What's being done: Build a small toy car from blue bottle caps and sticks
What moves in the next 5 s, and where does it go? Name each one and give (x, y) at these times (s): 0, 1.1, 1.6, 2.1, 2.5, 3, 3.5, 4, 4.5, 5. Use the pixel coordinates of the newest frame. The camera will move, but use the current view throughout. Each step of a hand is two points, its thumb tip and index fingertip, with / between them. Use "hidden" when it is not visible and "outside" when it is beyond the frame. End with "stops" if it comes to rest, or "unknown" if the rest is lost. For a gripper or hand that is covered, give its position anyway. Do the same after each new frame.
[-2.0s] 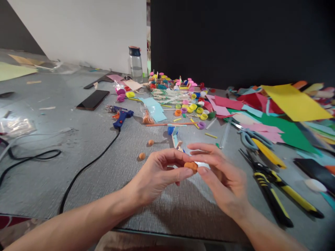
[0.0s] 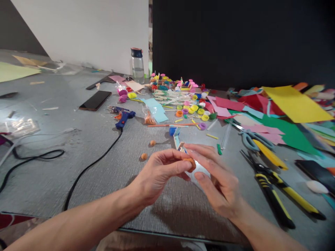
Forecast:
flattened orange clay piece: (191, 165) (188, 159) (192, 162) (191, 161) (191, 161) (191, 162) (191, 163) (192, 166) (192, 165) (186, 157)
left hand: (194, 163)/(194, 162) (190, 155)/(190, 156) (191, 156)/(196, 159) (188, 154)/(193, 157) (190, 155)/(191, 157) (190, 157)/(192, 157) (196, 166)/(193, 161) (200, 169)/(197, 165) (197, 166)/(196, 163) (190, 158)/(190, 154)
right hand: (196, 173)/(186, 154) (183, 180)/(191, 142) (190, 171)/(187, 147) (197, 161)/(194, 159) (194, 162)/(192, 160) (195, 162)/(193, 160) (198, 167)/(194, 156) (202, 164)/(195, 159) (202, 169)/(191, 157) (192, 179)/(190, 151)

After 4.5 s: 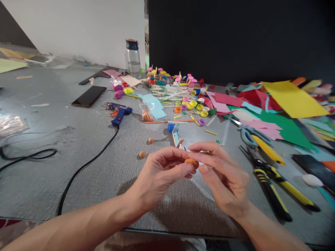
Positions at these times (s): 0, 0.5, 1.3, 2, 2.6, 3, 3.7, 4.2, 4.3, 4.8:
flattened orange clay piece: (192, 163) (186, 155) (192, 159) (192, 161) (192, 160) (192, 160) (193, 158) (193, 161) (195, 160) (188, 151)
left hand: (198, 164)/(196, 160) (190, 156)/(190, 151) (196, 164)/(191, 154) (191, 161)/(193, 162) (189, 154)/(191, 161) (195, 160)/(194, 161) (195, 159)/(193, 157) (199, 164)/(198, 162) (197, 162)/(197, 161) (187, 151)/(187, 150)
right hand: (202, 167)/(191, 155) (192, 178)/(190, 148) (199, 164)/(192, 154) (196, 166)/(192, 162) (197, 161)/(192, 160) (194, 163)/(192, 163) (198, 158)/(195, 160) (197, 158)/(194, 160) (197, 157)/(195, 159) (199, 165)/(194, 139)

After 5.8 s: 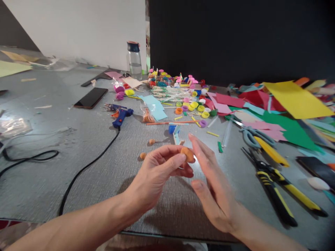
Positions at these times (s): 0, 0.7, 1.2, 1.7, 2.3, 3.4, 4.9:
flattened orange clay piece: (187, 155) (195, 164) (196, 163) (199, 161) (199, 162) (192, 166) (194, 159)
left hand: (187, 155)/(192, 155) (200, 166)/(194, 162) (198, 166)/(196, 167) (198, 169)/(198, 161) (198, 170)/(198, 166) (197, 160)/(197, 163) (188, 152)/(189, 152)
right hand: (190, 181)/(193, 143) (200, 166)/(193, 162) (199, 164)/(196, 164) (202, 160)/(201, 162) (202, 159)/(201, 163) (195, 162)/(193, 170) (191, 165)/(190, 155)

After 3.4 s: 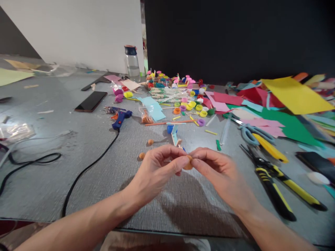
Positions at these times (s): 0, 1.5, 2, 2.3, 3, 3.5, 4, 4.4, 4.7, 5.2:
flattened orange clay piece: (188, 163) (190, 157) (201, 141) (193, 142) (184, 151) (182, 153) stops
toy car frame of sticks and blue bottle caps: (175, 142) (175, 142) (175, 145) (174, 147) (176, 152) stops
left hand: (192, 158)/(192, 160) (184, 150)/(185, 150) (181, 145)/(183, 139) (179, 146)/(183, 148) (182, 156)/(185, 160) (180, 157)/(185, 161) stops
right hand: (190, 160)/(189, 168) (187, 163)/(185, 153) (201, 148)/(201, 137) (192, 148)/(192, 139) (183, 155)/(182, 147) (182, 156)/(181, 148) (186, 155)/(181, 146) (185, 157)/(179, 152) stops

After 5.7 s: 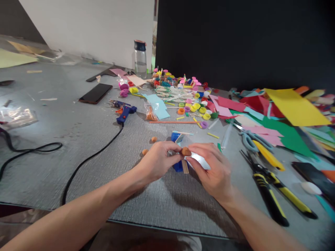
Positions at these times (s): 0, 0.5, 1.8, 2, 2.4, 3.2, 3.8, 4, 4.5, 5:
left hand: (183, 156)/(188, 158) (183, 155)/(186, 159) (186, 148)/(180, 160) (186, 148)/(180, 161) (187, 148)/(178, 160) (188, 147)/(178, 160) (186, 149)/(181, 158) (187, 147)/(180, 158) (186, 149)/(182, 156) (186, 146)/(182, 155)
right hand: (191, 156)/(188, 150) (191, 156)/(185, 153) (186, 149)/(188, 159) (186, 149)/(189, 159) (187, 147)/(190, 160) (186, 145)/(192, 159) (185, 146)/(191, 159) (187, 145)/(192, 159) (185, 148)/(190, 159) (188, 145)/(193, 159)

